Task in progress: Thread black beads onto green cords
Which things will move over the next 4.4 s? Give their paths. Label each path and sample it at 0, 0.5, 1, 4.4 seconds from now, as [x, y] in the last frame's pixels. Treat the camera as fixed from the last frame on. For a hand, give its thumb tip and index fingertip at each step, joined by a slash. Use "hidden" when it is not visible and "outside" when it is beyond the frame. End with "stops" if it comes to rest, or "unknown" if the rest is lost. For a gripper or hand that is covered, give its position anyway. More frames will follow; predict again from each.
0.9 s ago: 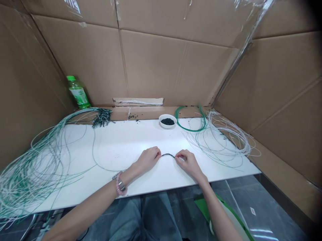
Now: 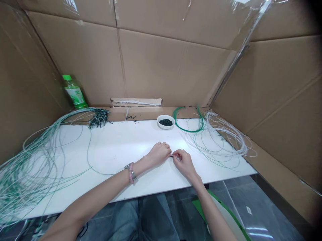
left hand: [172, 155]/[171, 156] [169, 153]/[170, 157] [171, 154]/[170, 159] [80, 120]/[77, 124]
right hand: [171, 154]/[172, 154] [171, 153]/[170, 153] [174, 152]/[172, 151] [206, 131]/[207, 131]

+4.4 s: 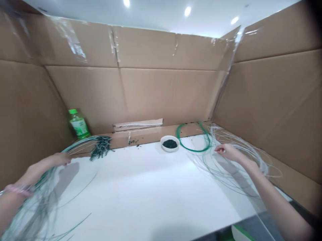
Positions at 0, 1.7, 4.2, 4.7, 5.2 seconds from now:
green and white cord pair: hidden [204, 148] hidden hidden [230, 48]
left hand: [82, 152]/[79, 156] [199, 148]/[197, 145] [234, 154]/[238, 149] [224, 151]/[223, 147] [206, 55]/[213, 59]

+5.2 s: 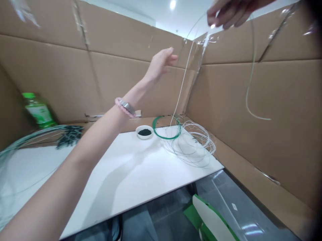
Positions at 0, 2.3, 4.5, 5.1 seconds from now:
green and white cord pair: [190, 50] outside [131, 157] [99, 162]

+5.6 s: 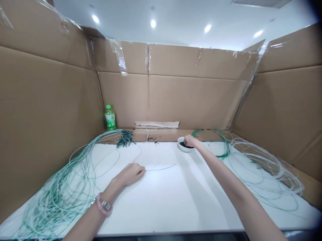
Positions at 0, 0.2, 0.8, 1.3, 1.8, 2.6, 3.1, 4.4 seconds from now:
green and white cord pair: [148, 170] [145, 166] [139, 161] stops
pinch of black beads: hidden [185, 140] [177, 160] stops
left hand: [145, 169]/[138, 177] [141, 165]/[136, 173] [136, 162]/[129, 169] stops
right hand: [182, 144]/[182, 142] [181, 142]/[182, 140] [175, 162]/[175, 160] [177, 162]/[177, 160] [176, 161]/[177, 161] [175, 162]/[176, 161] [176, 161]/[176, 160] [180, 142]/[182, 140]

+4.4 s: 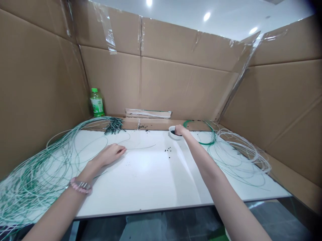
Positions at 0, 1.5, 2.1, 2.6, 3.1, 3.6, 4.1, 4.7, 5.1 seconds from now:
right hand: [171, 131]/[173, 129] [171, 143]/[170, 142] stops

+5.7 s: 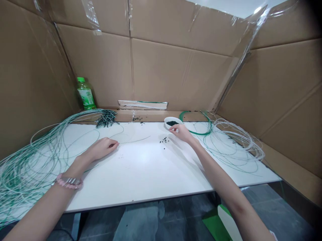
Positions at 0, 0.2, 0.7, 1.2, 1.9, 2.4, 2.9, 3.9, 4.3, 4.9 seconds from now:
left hand: [119, 144]/[111, 150] [119, 144]/[111, 150] [120, 143]/[113, 150] [119, 143]/[112, 150] [119, 144]/[112, 151] [119, 144]/[112, 151] [119, 145]/[112, 151] [119, 144]/[112, 151] [121, 144]/[114, 151] [121, 144]/[118, 153]
right hand: [169, 131]/[169, 130] [171, 120]/[172, 119] [169, 125]/[169, 123] [169, 125]/[170, 124] [169, 129]/[169, 128] [168, 133]/[168, 133] [167, 133]/[166, 133] [170, 131]/[170, 130] [171, 120]/[172, 118] [139, 125]/[140, 124]

